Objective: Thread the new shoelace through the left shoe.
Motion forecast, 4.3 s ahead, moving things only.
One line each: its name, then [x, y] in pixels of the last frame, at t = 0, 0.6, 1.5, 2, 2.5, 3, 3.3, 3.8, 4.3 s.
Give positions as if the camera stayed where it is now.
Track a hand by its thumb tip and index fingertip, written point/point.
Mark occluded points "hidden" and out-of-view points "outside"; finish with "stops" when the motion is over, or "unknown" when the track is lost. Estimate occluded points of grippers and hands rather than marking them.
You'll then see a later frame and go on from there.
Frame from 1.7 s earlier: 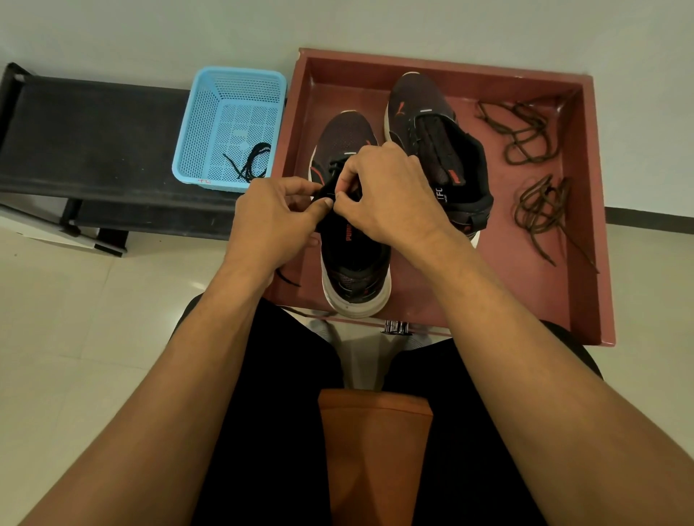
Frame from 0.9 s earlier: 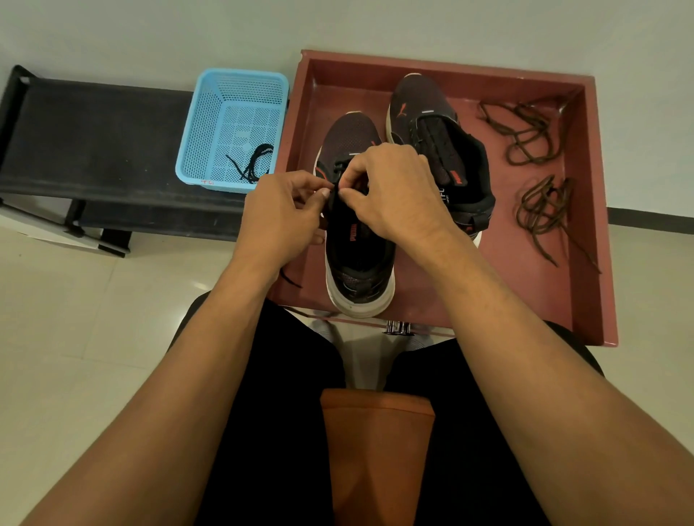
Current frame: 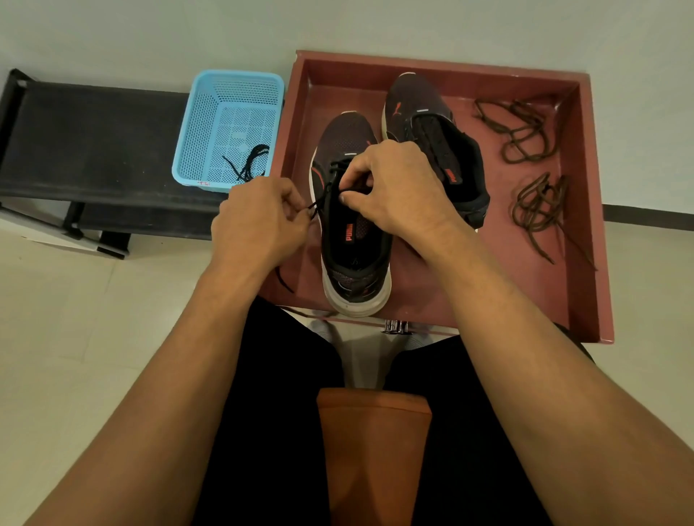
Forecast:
black shoelace: [329, 190] [328, 188] [334, 179] [322, 183] [319, 186] [319, 188] [317, 184] [319, 179] [340, 153]
left hand: [304, 211]/[302, 214] [321, 207]/[320, 206] [312, 191]/[311, 196] [283, 133]/[299, 179] [280, 132]/[297, 148] [281, 143]/[297, 157] [277, 138]/[294, 151] [277, 140]/[293, 152] [328, 152]/[332, 132]
right hand: [339, 192]/[340, 185] [356, 192]/[341, 174] [361, 176]/[365, 164] [343, 165]/[341, 163] [320, 192]/[324, 188] [329, 194]/[318, 161] [323, 183]/[324, 182] [339, 163]/[335, 167] [359, 132]/[359, 171]

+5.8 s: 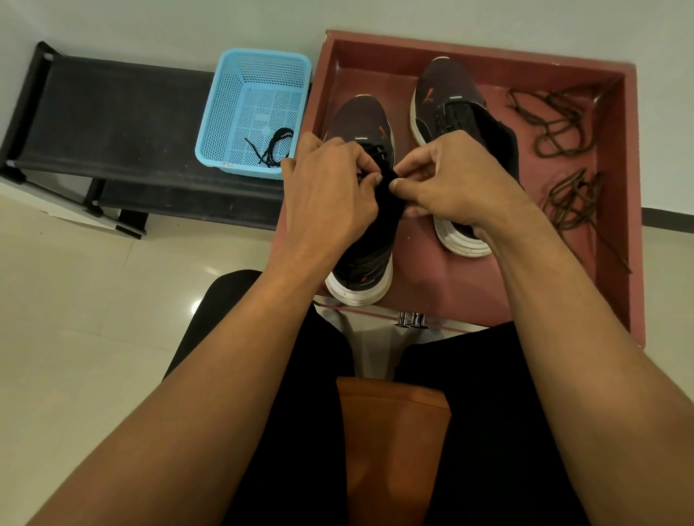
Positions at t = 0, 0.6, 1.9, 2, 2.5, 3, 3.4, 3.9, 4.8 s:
dark sneaker with white sole: [367, 212] [366, 211] [357, 200] [358, 201] [357, 201] [363, 192] stops
black shoelace: [382, 168] [383, 167] [369, 168] [370, 168] [368, 167] [370, 154] [378, 146] [377, 151] [361, 150]
left hand: [376, 171]/[374, 170] [379, 169]/[376, 161] [346, 184]/[301, 220] [347, 184]/[302, 221] [345, 183]/[302, 219] [359, 173]/[314, 215] [380, 148]/[361, 193] [356, 145]/[348, 185] [339, 141]/[335, 174]
right hand: [392, 186]/[389, 183] [397, 173]/[390, 181] [405, 217]/[404, 212] [410, 235]/[411, 226] [402, 215]/[402, 213] [405, 197]/[408, 189] [396, 156]/[393, 151] [410, 148]/[405, 142] [378, 156]/[378, 155]

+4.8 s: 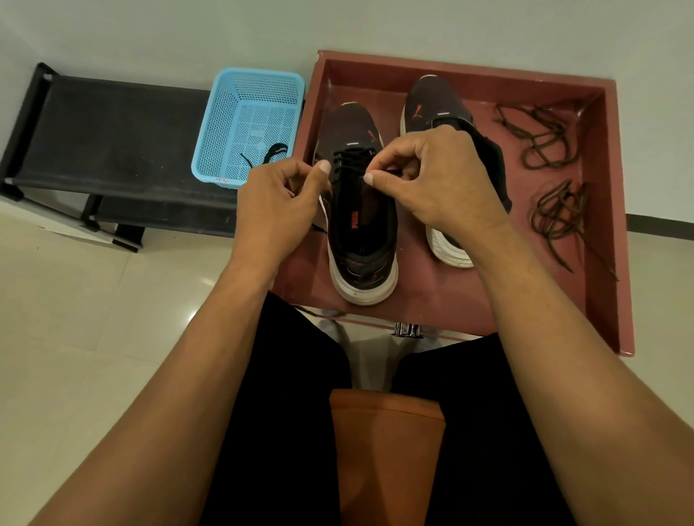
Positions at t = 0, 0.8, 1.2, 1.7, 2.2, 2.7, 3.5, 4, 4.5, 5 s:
black shoelace: [351, 167] [343, 177] [345, 177] [343, 175] [342, 175] [341, 175] [345, 178] [341, 176] [338, 180] [338, 182]
left hand: [330, 159]/[327, 190] [334, 191]/[334, 189] [336, 194]/[333, 192] [335, 192]/[333, 188] [335, 192]/[333, 189] [334, 194]/[333, 189] [336, 192]/[334, 187] [325, 192]/[332, 188] [298, 190]/[303, 196] [332, 191]/[336, 178]
right hand: [368, 172]/[369, 171] [345, 180]/[345, 182] [342, 182]/[343, 185] [341, 180]/[342, 184] [342, 182]/[342, 183] [341, 183]/[341, 186] [350, 189]/[344, 181] [341, 192]/[352, 173] [388, 198]/[358, 177] [340, 178]/[352, 185]

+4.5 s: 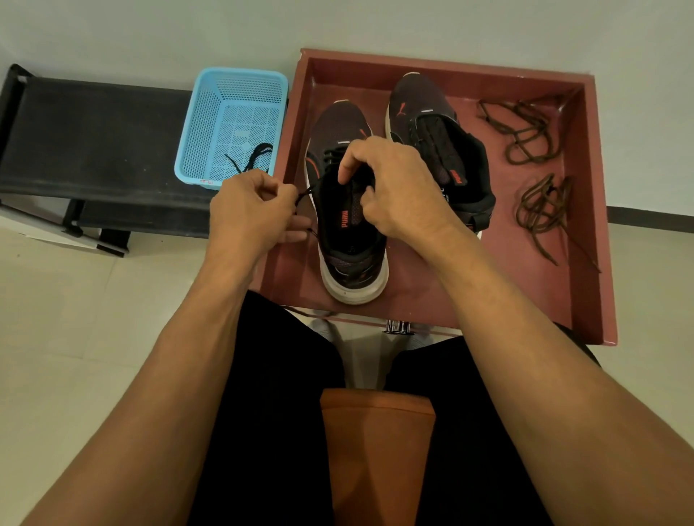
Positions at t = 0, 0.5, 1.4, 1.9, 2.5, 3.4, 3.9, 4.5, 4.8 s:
black shoelace: [323, 179] [323, 181] [329, 174] [326, 181] [325, 191] [344, 176] [339, 177] [336, 172] [324, 176]
left hand: [283, 190]/[288, 197] [318, 191]/[321, 178] [317, 191]/[324, 181] [319, 188]/[318, 198] [277, 208]/[274, 218] [324, 195]/[318, 204] [311, 171]/[315, 182] [308, 175]/[309, 181] [296, 156]/[303, 148]
right hand: [374, 196]/[343, 176] [324, 178]/[337, 184] [321, 185]/[335, 194] [324, 183]/[337, 193] [332, 190]/[345, 198] [367, 186]/[374, 189] [372, 185]/[377, 191] [363, 156]/[361, 159] [326, 174]/[329, 172]

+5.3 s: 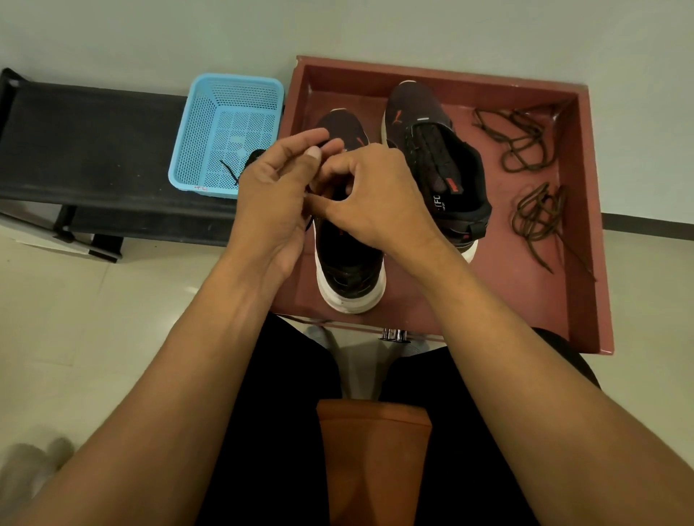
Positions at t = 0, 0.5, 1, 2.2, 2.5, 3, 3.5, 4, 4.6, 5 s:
dark sneaker with white sole: [347, 222] [347, 222] [347, 222] [339, 214] [339, 215] [340, 212] [338, 208] [338, 209] [340, 215] [337, 214]
black shoelace: [316, 190] [333, 163] [344, 169] [347, 180] [346, 181] [347, 174] [346, 181] [344, 180] [349, 185] [347, 185]
left hand: [315, 157]/[322, 140] [320, 155]/[326, 139] [354, 171]/[360, 152] [353, 195]/[350, 192] [352, 195]/[348, 190] [354, 196]/[346, 181] [333, 213]/[293, 198] [335, 213]/[305, 217] [329, 209]/[310, 223] [314, 194]/[309, 202]
right hand: [299, 195]/[312, 192] [347, 147]/[352, 162] [352, 150]/[367, 163] [358, 204]/[364, 198] [366, 202]/[365, 199] [370, 196]/[368, 201] [391, 212]/[394, 221] [364, 204]/[362, 198] [398, 226]/[394, 222] [370, 204]/[371, 209]

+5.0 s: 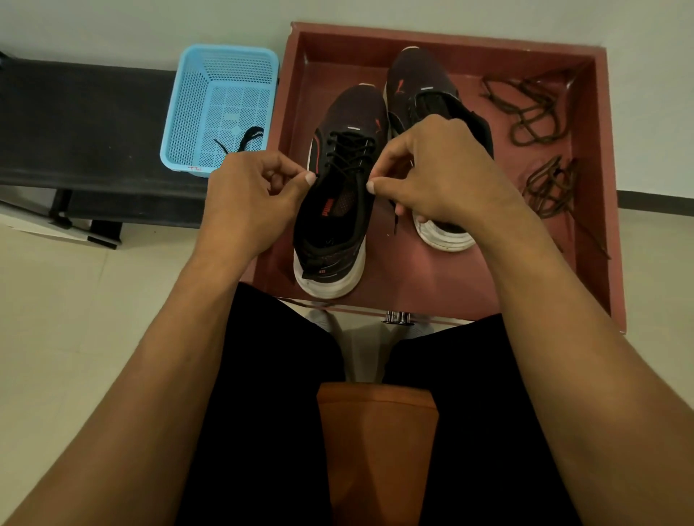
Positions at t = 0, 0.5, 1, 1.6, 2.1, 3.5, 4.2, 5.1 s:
black shoelace: [347, 161] [339, 162] [339, 159] [338, 137] [329, 141] [335, 162] [338, 165] [329, 155]
left hand: [313, 171]/[307, 179] [283, 179]/[279, 187] [263, 140]/[276, 174] [323, 98]/[320, 132] [327, 110]/[326, 141] [277, 154]/[301, 148] [312, 177]/[307, 181] [316, 148]/[323, 164]
right hand: [371, 180]/[373, 185] [406, 183]/[407, 191] [399, 134]/[406, 155] [342, 117]/[352, 125] [338, 148]/[333, 160] [386, 124]/[369, 136] [357, 180]/[368, 182] [343, 130]/[346, 159]

